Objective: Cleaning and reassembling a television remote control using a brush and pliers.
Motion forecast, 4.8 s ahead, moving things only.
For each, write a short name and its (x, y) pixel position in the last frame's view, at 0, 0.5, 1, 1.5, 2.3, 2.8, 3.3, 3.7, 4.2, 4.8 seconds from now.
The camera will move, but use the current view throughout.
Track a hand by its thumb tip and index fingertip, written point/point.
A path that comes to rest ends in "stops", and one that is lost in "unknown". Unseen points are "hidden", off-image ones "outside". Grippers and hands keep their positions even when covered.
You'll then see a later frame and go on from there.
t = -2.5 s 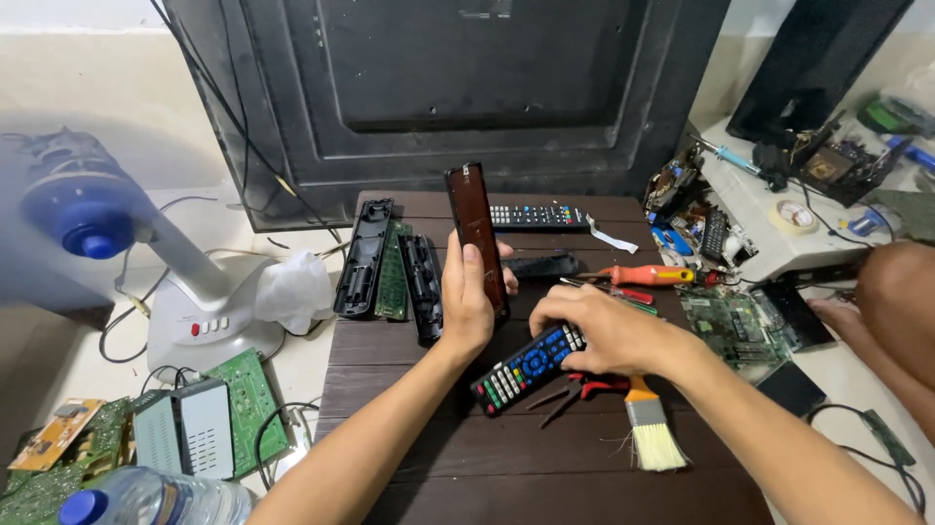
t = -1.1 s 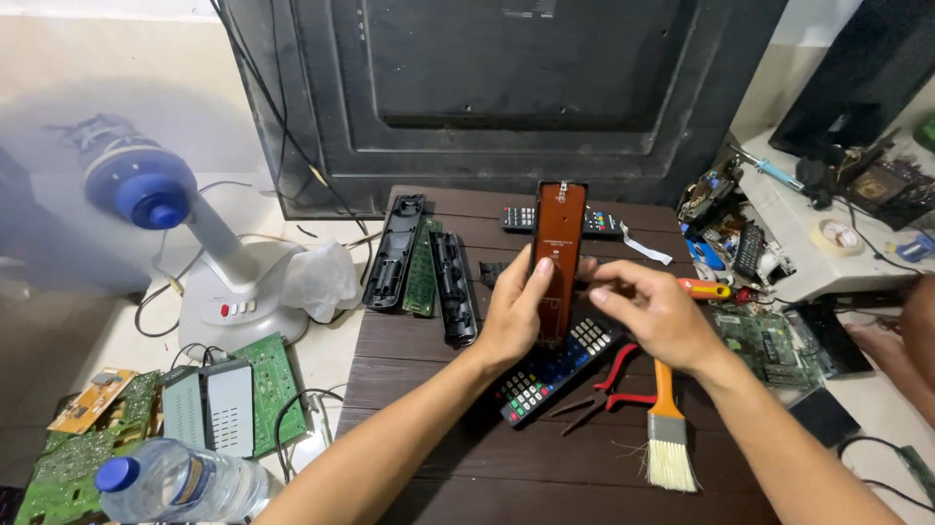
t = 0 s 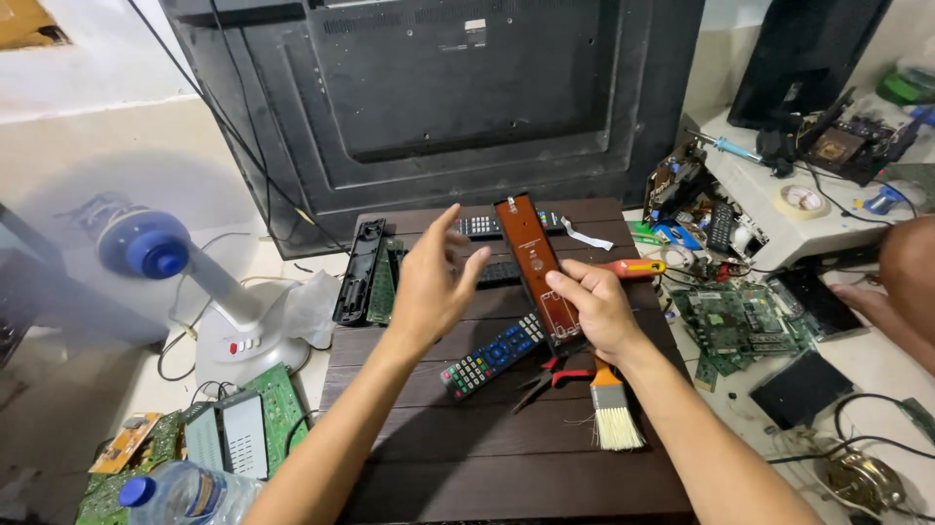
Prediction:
black remote front shell with buttons: (539, 271) (534, 264) (585, 242) (619, 234) (603, 235) (604, 239) (579, 248) (560, 258) (546, 265) (532, 271)
brown and green remote circuit board: (538, 268) (536, 261) (587, 239) (622, 231) (605, 234) (607, 238) (584, 247) (564, 255) (544, 257) (521, 260)
black remote back cover: (359, 271) (359, 271) (359, 271) (359, 271) (359, 271) (359, 271) (363, 252) (488, 266) (495, 268) (506, 274)
black rubber keypad: (500, 273) (500, 273) (500, 273) (522, 271) (519, 262) (519, 248) stops
left hand: (486, 252)/(456, 209) (513, 225)/(511, 215) (421, 304)/(391, 289) (510, 286)/(505, 259) (508, 279)/(505, 257) (374, 252)/(350, 242) (366, 248)/(353, 244) (458, 214)/(516, 226) (468, 231)/(511, 221) (496, 247)/(516, 233)
right hand: (548, 276)/(538, 274) (545, 285)/(534, 277) (587, 258)/(582, 245) (619, 254)/(615, 245) (603, 259)/(599, 247) (604, 261)/(600, 249) (598, 265)/(580, 254) (597, 271)/(564, 255) (544, 288)/(553, 252) (528, 298)/(543, 262)

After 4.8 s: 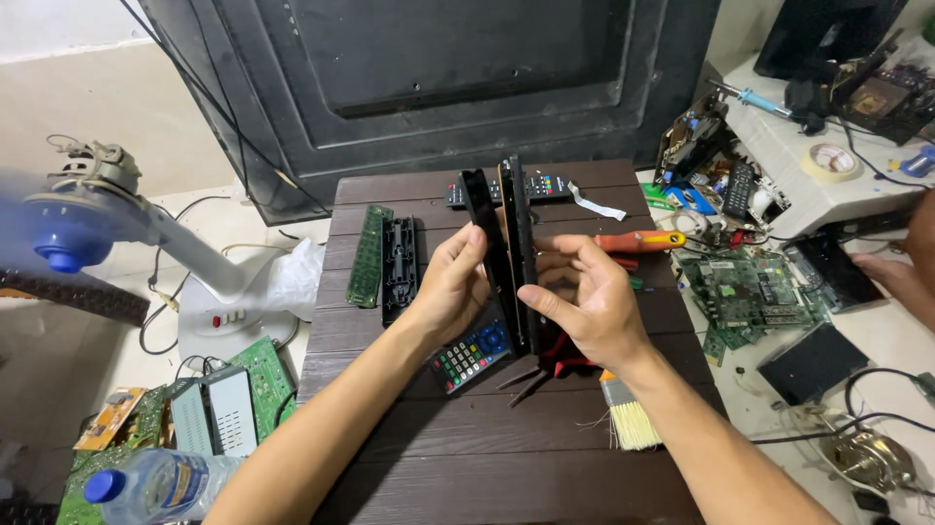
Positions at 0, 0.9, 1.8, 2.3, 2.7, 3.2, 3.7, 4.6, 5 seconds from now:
black remote front shell with buttons: (523, 254) (520, 258) (537, 252) (516, 273) (479, 267) stops
brown and green remote circuit board: (510, 245) (503, 253) (484, 270) (454, 259) (461, 254) (469, 251) (522, 234) (499, 241) (475, 250)
black remote back cover: (492, 260) (495, 259) (446, 263) (397, 253) (396, 261) (399, 258) (360, 266) (395, 264) (400, 267)
paintbrush with orange handle: (624, 403) (624, 403) (624, 403) (605, 410) (595, 382) stops
left hand: (480, 230)/(504, 210) (497, 233)/(508, 224) (481, 236)/(492, 231) (433, 212)/(462, 198) (417, 214)/(468, 193) (429, 220)/(473, 192) (391, 217)/(447, 186) (435, 223)/(466, 190) (446, 228)/(480, 196)
right hand: (518, 291)/(535, 247) (517, 293)/(531, 250) (550, 267)/(549, 245) (517, 292)/(517, 281) (483, 339)/(501, 278) (478, 329)/(496, 281) (503, 312)/(514, 265) (486, 322)/(502, 276) (476, 326)/(490, 276)

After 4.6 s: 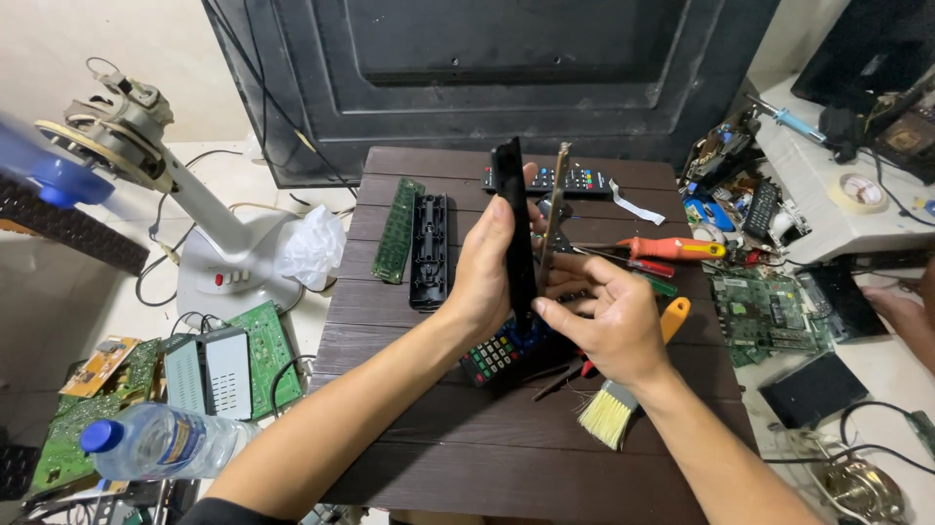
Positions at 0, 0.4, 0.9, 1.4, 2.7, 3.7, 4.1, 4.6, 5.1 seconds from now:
black remote front shell with buttons: (558, 257) (558, 257) (558, 257) (558, 257) (566, 262) (478, 215) (479, 222) (459, 224) (464, 212)
brown and green remote circuit board: (552, 226) (531, 233) (506, 232) (510, 228) (488, 234) hidden hidden hidden hidden
black remote back cover: (516, 233) (518, 237) (503, 233) (508, 230) (485, 237) (489, 220) (491, 227) (469, 229) (471, 215)
left hand: (499, 199)/(528, 169) (514, 205)/(543, 176) (501, 203)/(534, 211) (504, 195)/(517, 193) (458, 186)/(477, 175) (444, 192)/(515, 184) (441, 190)/(494, 172) (430, 178)/(456, 156) (435, 174)/(453, 166)
right hand: (530, 307)/(548, 262) (520, 311)/(540, 262) (527, 299)/(549, 255) (535, 302)/(538, 309) (570, 302)/(583, 272) (496, 259)/(507, 222) (499, 268)/(508, 227) (518, 267)/(511, 263) (515, 278)/(515, 248)

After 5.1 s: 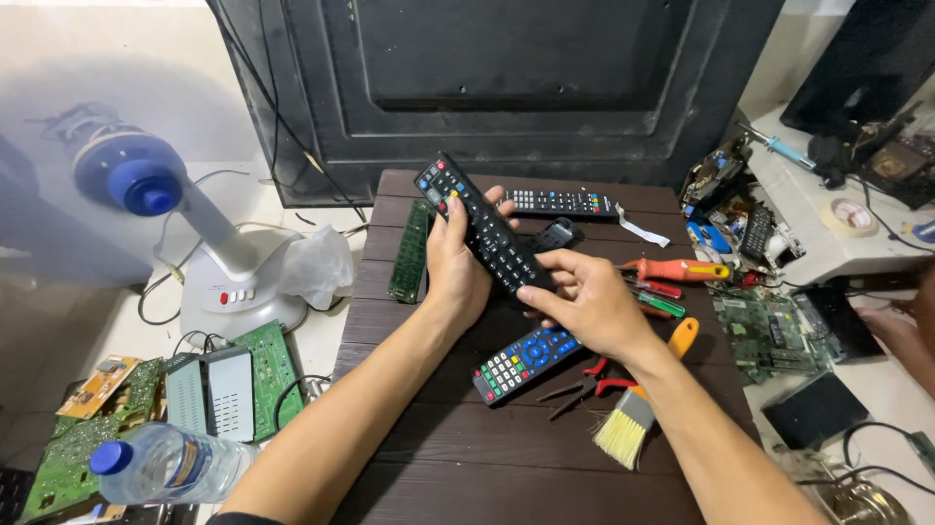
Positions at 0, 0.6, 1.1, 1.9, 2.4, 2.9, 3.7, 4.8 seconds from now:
black remote front shell with buttons: (484, 233) (519, 235) (558, 235) (581, 248) (599, 222) (610, 216) (558, 274) (552, 273)
black remote back cover: (484, 236) (523, 237) (558, 227) (578, 245) (598, 219) (610, 219) (557, 274) (552, 273)
left hand: (449, 197)/(466, 189) (504, 216)/(516, 210) (556, 248)/(562, 228) (570, 265)/(574, 226) (554, 246)/(559, 216) (549, 242)/(576, 221) (533, 239)/(510, 198) (526, 251)/(491, 203)
right hand: (526, 297)/(525, 268) (538, 262)/(548, 230) (554, 270)/(579, 199) (568, 271)/(581, 220) (673, 209)/(647, 184) (661, 189)/(651, 196) (556, 264)/(542, 263) (567, 275)/(541, 255)

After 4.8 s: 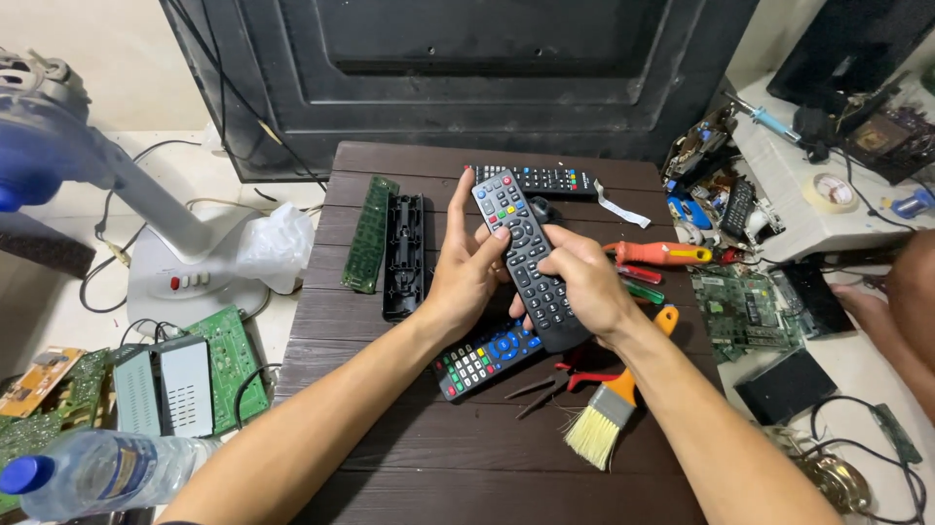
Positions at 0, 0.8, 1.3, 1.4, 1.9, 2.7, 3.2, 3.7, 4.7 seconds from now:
black remote front shell with buttons: (527, 261) (529, 260) (528, 262) (525, 247) (527, 211) (509, 232) stops
black remote back cover: (527, 261) (529, 260) (528, 262) (525, 247) (527, 214) (508, 235) stops
left hand: (500, 237)/(461, 183) (503, 237)/(464, 184) (499, 220)/(515, 198) (500, 221)/(507, 194) (486, 209)/(474, 207) (523, 238)/(510, 199) (520, 238)/(507, 201) stops
right hand: (543, 264)/(515, 241) (546, 261)/(514, 237) (548, 274)/(529, 253) (534, 278)/(529, 219) (582, 206)/(589, 172) (581, 231)/(569, 207) (558, 250)/(562, 209) (567, 231)/(563, 214) (557, 243)/(558, 222)

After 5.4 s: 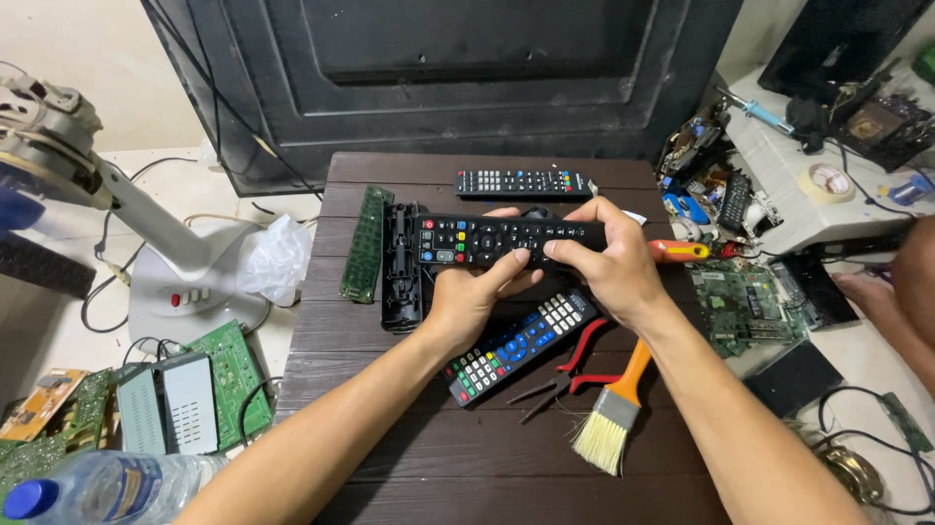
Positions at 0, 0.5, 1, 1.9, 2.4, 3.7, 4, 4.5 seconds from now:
black remote front shell with buttons: (510, 242) (511, 244) (505, 243) (505, 238) (516, 240) (515, 230) (528, 234) (525, 233)
black remote back cover: (510, 245) (511, 247) (505, 245) (505, 241) (516, 243) (515, 233) (528, 237) (525, 236)
left hand: (527, 253)/(515, 211) (530, 253)/(517, 212) (523, 252)/(511, 215) (525, 257)/(514, 212) (534, 263)/(527, 211) (520, 248)/(532, 233) (530, 261)/(537, 247) (525, 240)/(545, 255)
right hand: (545, 248)/(559, 229) (547, 244)/(562, 229) (531, 257)/(560, 234) (530, 267)/(548, 234) (553, 234)/(550, 233) (537, 237)/(549, 246) (538, 231)/(542, 224) (531, 248)/(544, 232)

